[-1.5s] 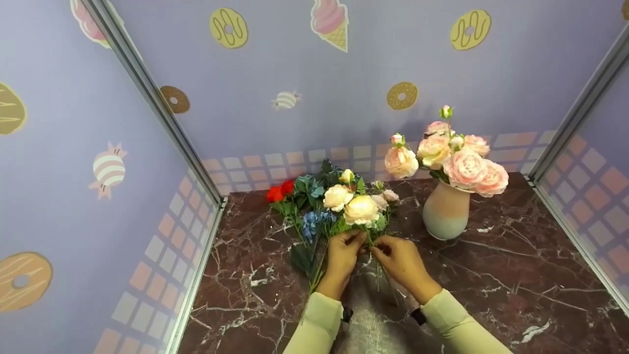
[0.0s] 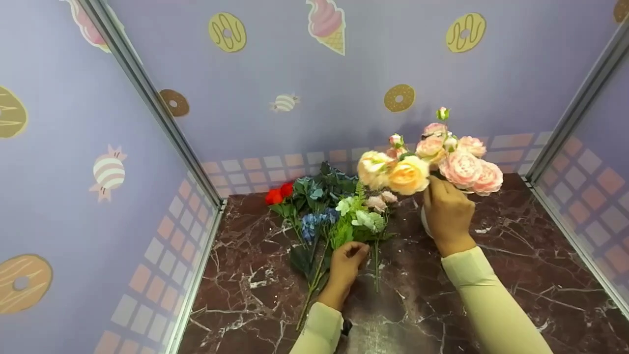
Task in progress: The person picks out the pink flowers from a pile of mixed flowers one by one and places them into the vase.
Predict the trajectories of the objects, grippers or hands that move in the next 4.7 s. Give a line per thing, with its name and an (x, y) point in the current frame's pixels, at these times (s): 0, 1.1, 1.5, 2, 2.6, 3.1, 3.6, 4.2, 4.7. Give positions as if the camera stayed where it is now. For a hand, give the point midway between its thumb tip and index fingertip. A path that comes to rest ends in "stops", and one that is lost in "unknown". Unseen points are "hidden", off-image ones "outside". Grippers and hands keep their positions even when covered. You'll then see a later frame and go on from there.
peach-yellow rose stem: (398, 176) (438, 169) stops
pale pink rose stem: (379, 214) (379, 214) (383, 215) (376, 206) (376, 208) (363, 218) (373, 222) (373, 209) (376, 206)
left hand: (365, 243) (373, 241) (374, 244) (382, 239) (382, 250) (369, 236) stops
right hand: (427, 176) (410, 253) (408, 266) (396, 255) (381, 241) (376, 249) (381, 247) (391, 220) (407, 192)

